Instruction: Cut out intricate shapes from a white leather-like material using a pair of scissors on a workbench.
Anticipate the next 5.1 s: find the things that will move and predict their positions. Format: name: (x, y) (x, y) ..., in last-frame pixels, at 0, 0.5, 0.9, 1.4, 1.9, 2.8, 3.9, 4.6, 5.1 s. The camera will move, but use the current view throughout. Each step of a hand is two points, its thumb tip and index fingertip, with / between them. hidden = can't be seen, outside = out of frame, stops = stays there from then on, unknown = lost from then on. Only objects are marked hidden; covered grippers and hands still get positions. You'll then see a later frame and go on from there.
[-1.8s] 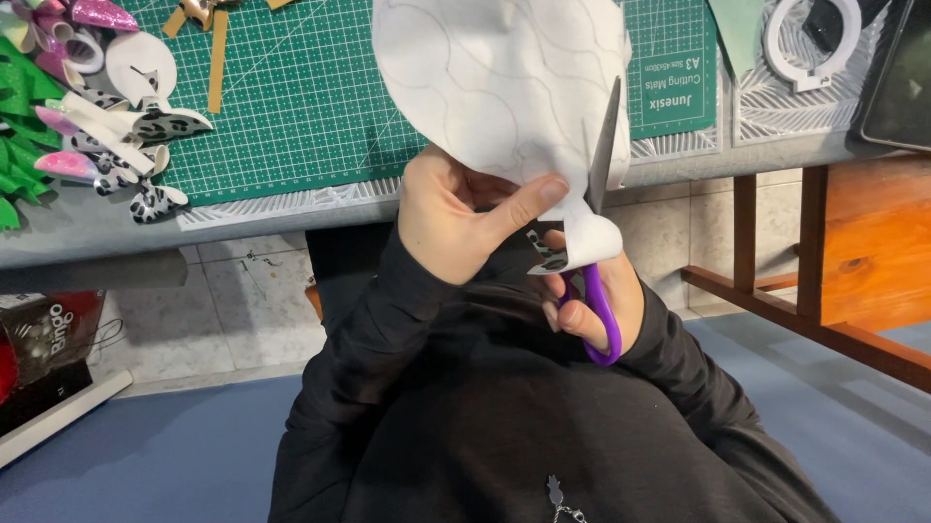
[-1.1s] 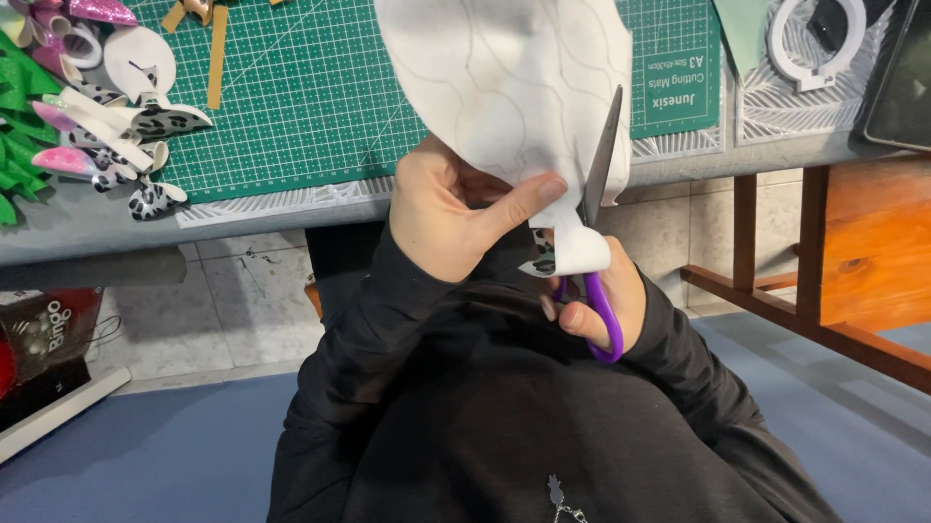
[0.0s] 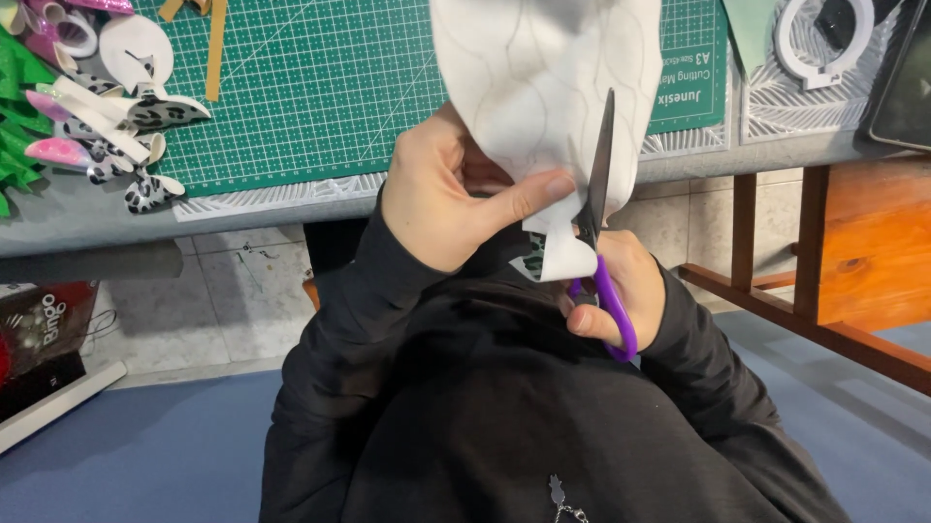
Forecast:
purple-handled scissors: (594, 244) (594, 247) (598, 247) (603, 241) (604, 241) (602, 234) (607, 229) (593, 231) (590, 236)
white leather-like sheet with leopard-print reverse: (547, 99) (558, 98) (567, 102) (585, 105) (598, 105) (608, 110) (607, 134) (621, 105) (618, 108)
left hand: (562, 186)/(537, 121) (559, 185)/(542, 100) (560, 189)/(548, 98) (574, 195)/(555, 97) (571, 202)/(560, 85) (571, 182)/(550, 179) (574, 194)/(558, 183) stops
right hand: (575, 324)/(556, 279) (575, 326)/(589, 301) (576, 333)/(599, 305) (594, 333)/(603, 294) (590, 336)/(616, 299) (580, 317)/(599, 283) (595, 322)/(616, 283) (564, 310)/(569, 286) (568, 315)/(549, 286)

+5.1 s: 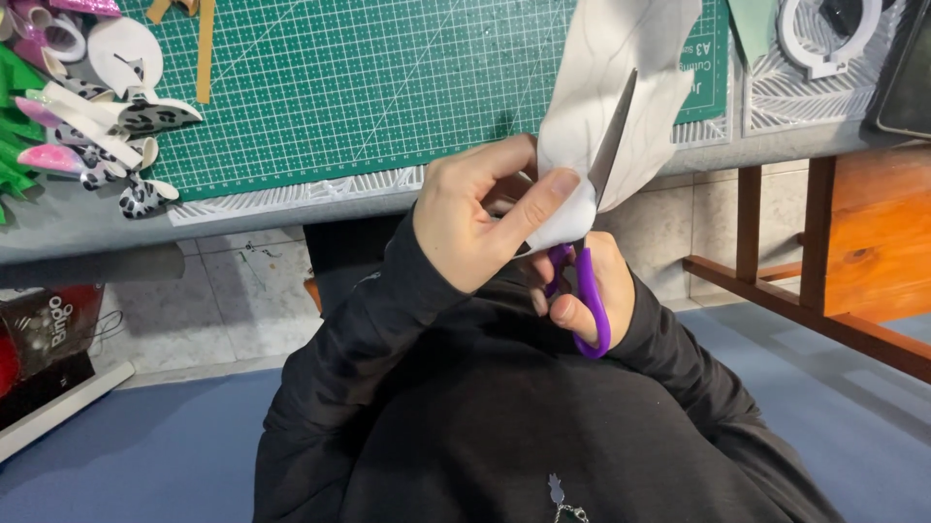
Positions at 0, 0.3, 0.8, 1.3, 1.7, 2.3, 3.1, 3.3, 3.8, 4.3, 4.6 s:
purple-handled scissors: (588, 235) (589, 234) (591, 227) (588, 239) (590, 223) (601, 223) (589, 195) (577, 193) (565, 192) (581, 196) (584, 194)
white leather-like sheet with leopard-print reverse: (614, 105) (613, 107) (627, 109) (597, 147) (610, 137) (625, 137) (596, 126) (603, 122) (607, 112) (593, 139) (590, 136)
left hand: (568, 181)/(559, 185) (569, 180)/(560, 188) (567, 178)/(561, 173) (545, 155)/(544, 158) (550, 167)/(534, 168) (558, 167)/(541, 168) (582, 211)/(568, 160) (528, 166)/(542, 144) (526, 112)/(544, 104) (540, 112)/(518, 117) (542, 119)/(514, 109)
right hand: (565, 317)/(548, 286) (561, 311)/(557, 291) (557, 306)/(563, 281) (590, 331)/(581, 300) (598, 322)/(604, 286) (595, 329)/(621, 285) (544, 276)/(553, 253) (526, 273)/(547, 250) (538, 286)/(530, 259) (575, 316)/(578, 273) (570, 308)/(587, 259)

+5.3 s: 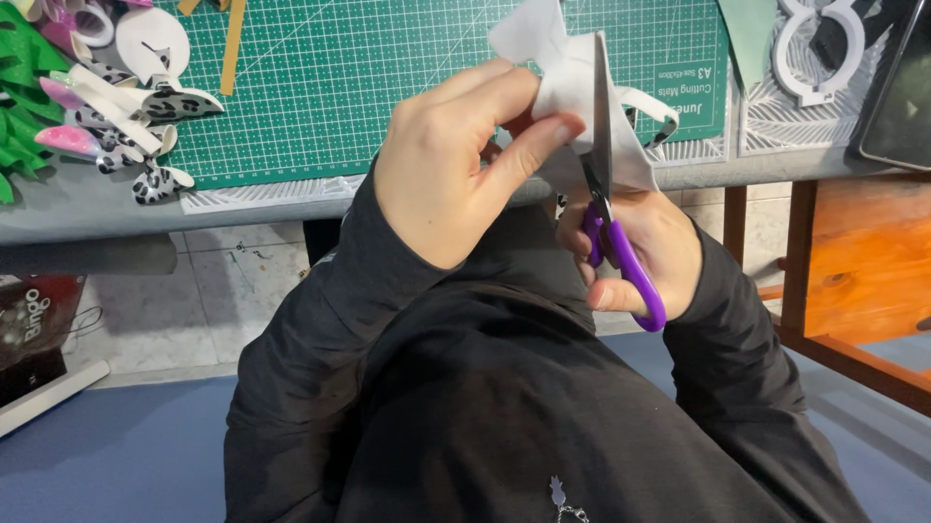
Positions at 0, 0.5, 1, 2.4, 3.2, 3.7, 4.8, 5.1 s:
white leather-like sheet with leopard-print reverse: (617, 142) (615, 143) (618, 145) (544, 94) stops
white bow-shaped leather-like piece: hidden hidden hidden (556, 109) (548, 97) (549, 92) (562, 88) (565, 88)
left hand: (575, 129)/(535, 125) (577, 130)/(537, 129) (577, 133)/(540, 124) (570, 158)/(572, 144) (575, 150)/(550, 51) (575, 152)/(545, 46) (572, 155)/(550, 36) (568, 154)/(545, 25)
right hand: (592, 312)/(599, 261) (587, 309)/(608, 265) (582, 307)/(607, 266) (583, 308)/(574, 282) (588, 305)/(567, 266) (585, 308)/(587, 276) (601, 311)/(597, 276) (592, 310)/(605, 276)

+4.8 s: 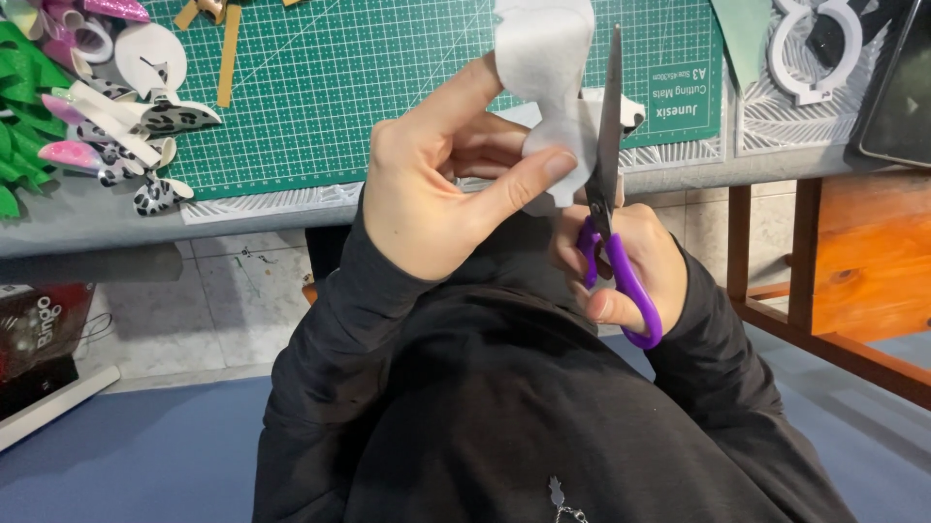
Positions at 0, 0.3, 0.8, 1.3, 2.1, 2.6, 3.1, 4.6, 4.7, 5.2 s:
purple-handled scissors: (602, 209) (604, 212) (605, 215) (610, 203) (610, 198) (615, 201) (614, 201) (582, 237) (585, 239) (606, 257)
white bow-shaped leather-like piece: (553, 96) (555, 95) (558, 93) (577, 99) (599, 103) (599, 103) (597, 105) (552, 154) (557, 156) (530, 158)
left hand: (564, 162)/(539, 45) (560, 161)/(534, 34) (559, 144)/(539, 10) (565, 154)/outside (556, 163)/(576, 9) (557, 163)/(586, 12) (553, 160)/(589, 14) (522, 161)/(534, 130) (524, 177)/(541, 142) (510, 176)/(544, 145)
right hand: (596, 317)/(594, 280) (587, 316)/(603, 280) (587, 324)/(611, 280) (600, 312)/(614, 268) (607, 315)/(611, 260) (606, 311)/(633, 263) (601, 308)/(637, 264) (564, 337)/(590, 294) (565, 338)/(590, 293) (608, 360)/(623, 312)

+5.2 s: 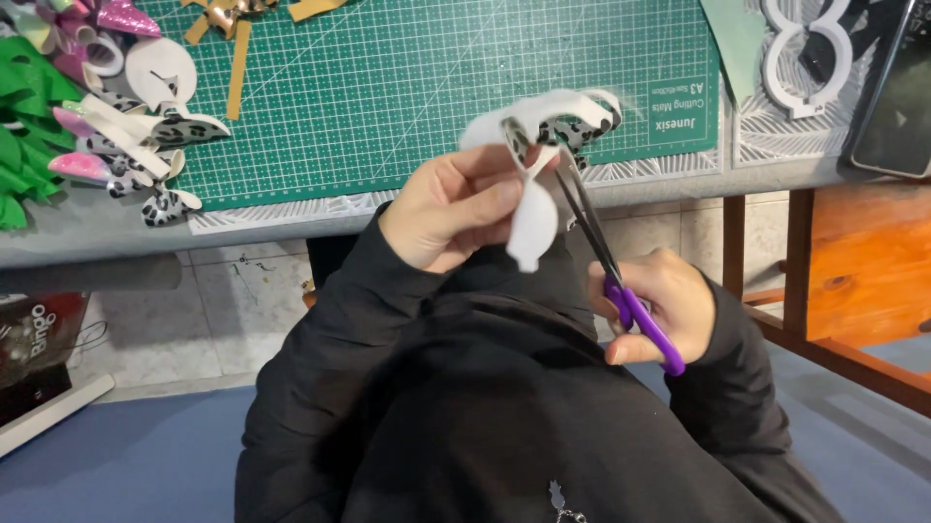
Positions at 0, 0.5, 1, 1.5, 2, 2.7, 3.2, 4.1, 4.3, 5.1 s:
purple-handled scissors: (607, 264) (575, 249) (575, 248) (568, 246) (570, 247) (569, 243) (574, 242) (579, 234) stops
white bow-shaped leather-like piece: (532, 169) (533, 165) (540, 156) (542, 160) (546, 164) (547, 164) (561, 156) (553, 146) stops
left hand: (513, 186)/(546, 156) (521, 184)/(527, 169) (536, 194)/(532, 190) (538, 204)/(529, 194) (538, 201)/(530, 189) (543, 192)/(533, 170) (549, 166)/(545, 125) (549, 169)/(535, 158) (548, 171)/(537, 160) (555, 179)/(554, 166)
right hand: (610, 366)/(623, 318) (580, 347)/(585, 309) (569, 339)/(570, 299) (559, 333)/(554, 288) (554, 327)/(561, 290) (548, 326)/(566, 295) (554, 324)/(561, 292) (550, 320)/(564, 278) (550, 317)/(568, 282) (557, 319)/(560, 279)

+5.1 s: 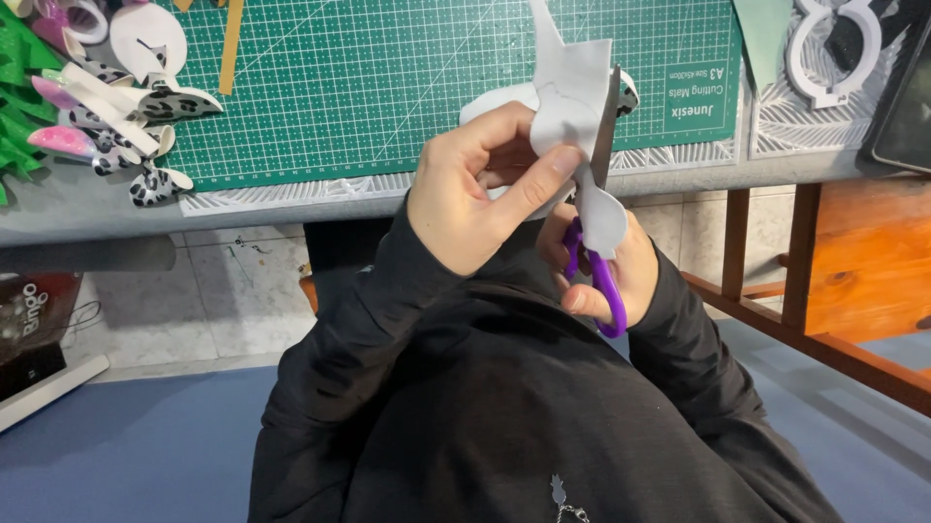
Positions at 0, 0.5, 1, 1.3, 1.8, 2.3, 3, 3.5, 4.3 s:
purple-handled scissors: (594, 218) (587, 215) (583, 213) (583, 213) (593, 214) (598, 206) (606, 205) stops
white bow-shaped leather-like piece: (573, 131) (575, 139) (575, 145) (575, 145) (581, 130) (585, 131) stops
left hand: (571, 163)/(570, 149) (572, 166)/(572, 163) (572, 168)/(569, 161) (567, 165)/(568, 158) (576, 150)/(553, 94) (577, 152)/(541, 75) (577, 153)/(542, 64) (599, 144)/(589, 132) (592, 148)/(584, 139)
right hand: (568, 311)/(569, 269) (574, 303)/(549, 269) (565, 305)/(540, 271) (564, 301)/(549, 276) (562, 300)/(559, 273) (579, 301)/(562, 257) (575, 298)/(585, 275) (577, 299)/(580, 264) (582, 293)/(593, 267)

